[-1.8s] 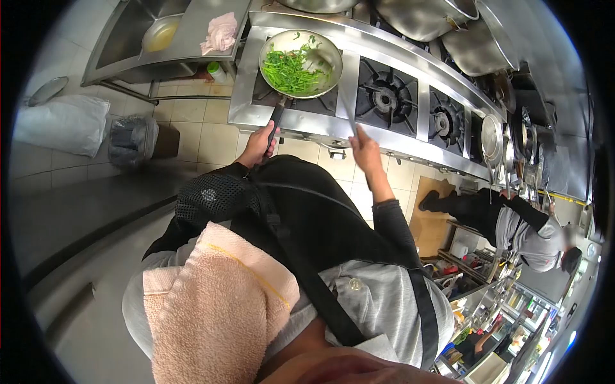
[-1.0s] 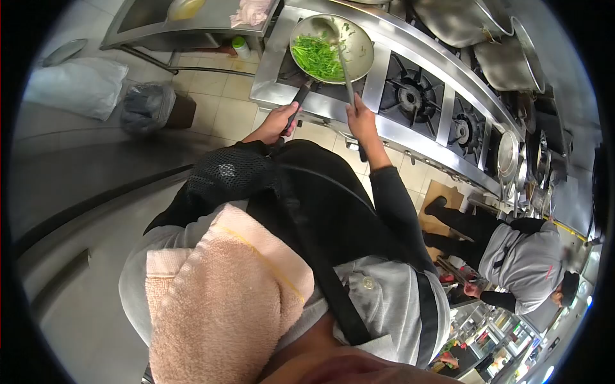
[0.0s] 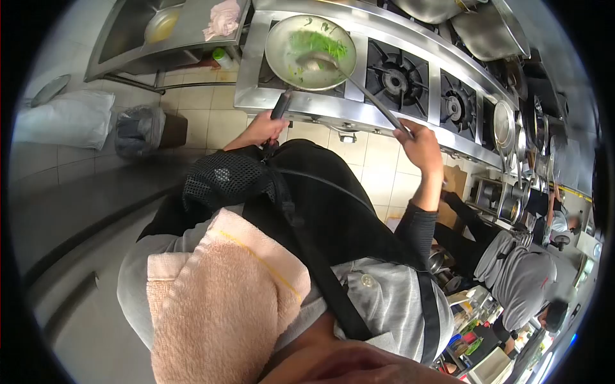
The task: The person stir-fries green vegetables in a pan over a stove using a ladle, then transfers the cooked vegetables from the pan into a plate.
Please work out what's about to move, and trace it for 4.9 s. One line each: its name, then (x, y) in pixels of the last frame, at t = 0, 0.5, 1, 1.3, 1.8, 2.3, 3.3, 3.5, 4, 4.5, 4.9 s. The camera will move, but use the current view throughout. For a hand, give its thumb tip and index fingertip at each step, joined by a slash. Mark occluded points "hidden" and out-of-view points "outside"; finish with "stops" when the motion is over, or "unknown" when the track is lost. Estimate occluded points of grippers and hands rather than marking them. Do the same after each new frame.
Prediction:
metal frying pan with black handle: (310, 54) (309, 48) (309, 48) (305, 49) (304, 46) (303, 46) (305, 47) (304, 47) (303, 54) (312, 31) (305, 48)
long-handled metal ladle: (362, 90) (366, 88) (382, 67) (406, 69) (402, 47) (364, 48) (329, 85) (360, 85) (355, 79) (368, 63) (349, 83)
green vegetables: (317, 45) (315, 36) (305, 29) (307, 54) (305, 51) (298, 49) (298, 65) (317, 62) (313, 27) (316, 11) (305, 49)
left hand: (288, 123)/(283, 123) (290, 120)/(285, 118) (287, 119)/(281, 118) (287, 114)/(282, 113) (291, 106)/(286, 110) (273, 95)/(281, 103) (277, 96)/(284, 104) (279, 92)/(285, 103) (282, 130)/(277, 129) (290, 112)/(285, 109) (290, 106)/(286, 110)
right hand: (395, 132)/(401, 120) (399, 133)/(404, 122) (426, 118)/(432, 103) (438, 78)/(431, 72) (446, 69)/(445, 59) (394, 76)/(395, 67) (352, 120)/(354, 109) (377, 125)/(383, 114) (378, 115)/(384, 106) (390, 106)/(396, 97) (358, 110)/(362, 105)

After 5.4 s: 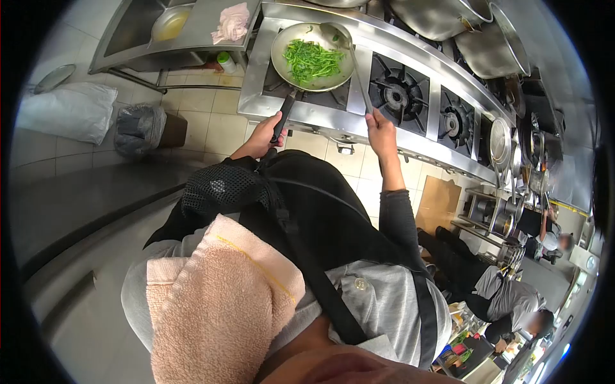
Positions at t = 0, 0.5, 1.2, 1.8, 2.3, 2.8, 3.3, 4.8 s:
metal frying pan with black handle: (312, 59) (313, 58) (312, 58) (314, 58) (313, 57) (308, 63) (312, 71) (312, 59)
long-handled metal ladle: (360, 84) (359, 88) (342, 97) (360, 75) (339, 79) (360, 108) (366, 102) (359, 84)
green vegetables: (311, 60) (313, 60) (310, 64) (306, 65) (305, 65) (313, 69) (321, 53) (304, 63)
left hand: (279, 112)/(286, 121) (272, 117)/(283, 125) (272, 118)/(284, 128) (276, 120)/(282, 129) (280, 120)/(284, 128) (287, 118)/(282, 126) (288, 142)/(282, 140) (280, 118)/(284, 125)
right hand: (368, 115)/(369, 109) (365, 118)/(369, 113) (360, 129)/(363, 121) (372, 104)/(376, 97) (343, 103)/(346, 98) (390, 148)/(393, 139) (395, 142)/(400, 136) (367, 117)/(371, 110)

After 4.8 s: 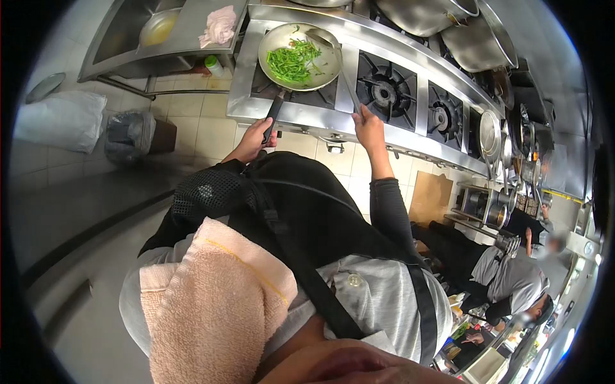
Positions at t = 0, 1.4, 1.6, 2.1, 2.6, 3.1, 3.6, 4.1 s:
long-handled metal ladle: (347, 82) (349, 111) (348, 110) (357, 95) (336, 96) (333, 98) (336, 93) (341, 96)
green vegetables: (292, 62) (306, 73) (306, 70) (307, 52) (295, 62) (291, 67) (305, 61) (296, 64)
left hand: (269, 118)/(273, 125) (282, 127)/(279, 135) (281, 136)/(274, 137) (286, 122)/(279, 120) (283, 123)/(281, 124) (270, 112)/(278, 122) stops
right hand: (355, 114)/(360, 107) (377, 147)/(381, 140) (372, 137)/(377, 128) (379, 124)/(384, 114) (346, 126)/(351, 116) (346, 125)/(350, 117) (345, 123)/(348, 114) (354, 123)/(357, 113)

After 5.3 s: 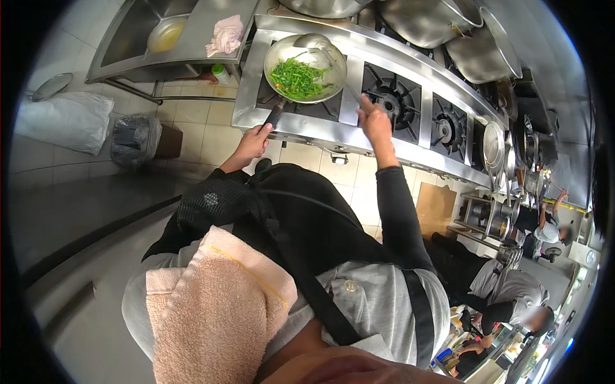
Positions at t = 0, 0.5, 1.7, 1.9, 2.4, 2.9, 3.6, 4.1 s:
long-handled metal ladle: (347, 82) (346, 78) (346, 120) (357, 110) (360, 102) (371, 92) (348, 107) (326, 96)
green vegetables: (297, 79) (300, 80) (313, 89) (313, 83) (320, 52) (317, 49) (302, 73) (298, 76)
left hand: (269, 125)/(273, 132) (268, 124)/(272, 134) (274, 123)/(278, 130) (281, 124)/(278, 133) (280, 153)/(276, 152) (284, 142)/(279, 142) (271, 127)/(282, 136) (269, 130)/(280, 138)
right hand: (360, 111)/(363, 97) (368, 106)/(366, 90) (369, 149)/(370, 136) (378, 147)/(382, 137) (381, 141)/(386, 129) (391, 136)/(397, 130) (356, 137)/(361, 128) (335, 121)/(338, 111)

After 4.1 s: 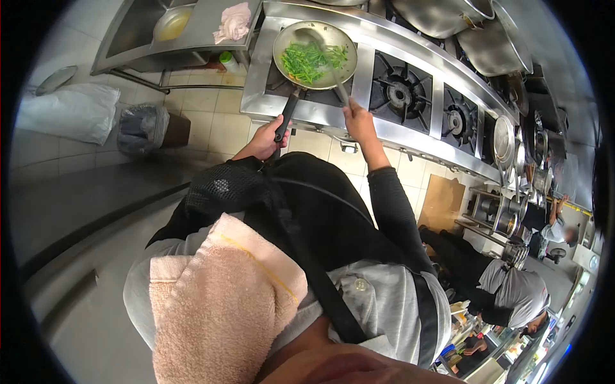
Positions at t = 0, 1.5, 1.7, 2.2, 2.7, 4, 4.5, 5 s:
long-handled metal ladle: (337, 82) (375, 73) (368, 71) (358, 104) (356, 98) (393, 95) (383, 74) (351, 85)
green vegetables: (309, 61) (318, 60) (313, 62) (306, 66) (305, 69) (322, 54) (321, 57) (309, 65)
left hand: (280, 116)/(290, 124) (298, 126)/(293, 126) (299, 122)/(294, 124) (286, 114)/(294, 123) (281, 115)/(290, 123) (292, 122)/(287, 119) (297, 124)/(292, 122) (288, 110)/(290, 117)
right hand: (346, 107)/(350, 98) (399, 109)/(405, 99) (384, 102)/(389, 93) (368, 132)/(372, 124) (375, 126)/(376, 122) (429, 119)/(430, 107) (413, 107)/(418, 98) (360, 120)/(366, 112)

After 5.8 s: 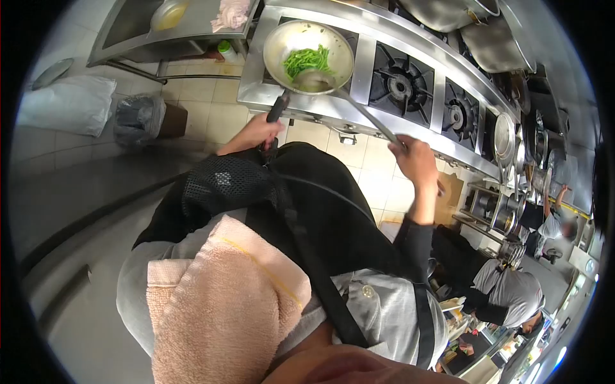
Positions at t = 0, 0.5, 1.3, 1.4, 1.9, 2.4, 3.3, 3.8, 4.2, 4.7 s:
metal frying pan with black handle: (308, 59) (317, 41) (314, 46) (313, 46) (316, 45) (321, 51) (331, 51) (393, 75) (402, 125) (392, 254)
long-handled metal ladle: (364, 112) (376, 97) (340, 87) (350, 73) (363, 90) (369, 89) (383, 99) (396, 127) (398, 196) (347, 307)
green vegetables: (307, 62) (315, 43) (296, 58) (298, 57) (324, 64) (335, 28) (327, 51) (386, 62) (411, 128) (405, 253)
left hand: (284, 129)/(279, 128) (295, 108)/(289, 105) (291, 102)/(294, 108) (285, 104)/(294, 112) (294, 100)/(293, 109) (294, 128)/(288, 129) (307, 113)/(297, 115) (341, 137)/(335, 131) (329, 158)/(326, 150) (324, 222)/(327, 216)
right hand: (392, 146)/(398, 138) (399, 126)/(406, 116) (349, 122)/(353, 116) (354, 104)/(358, 102) (378, 130)/(383, 116) (385, 125)/(390, 116) (386, 143)/(390, 131) (398, 158)/(392, 157) (391, 230)/(382, 218) (325, 314)/(325, 308)

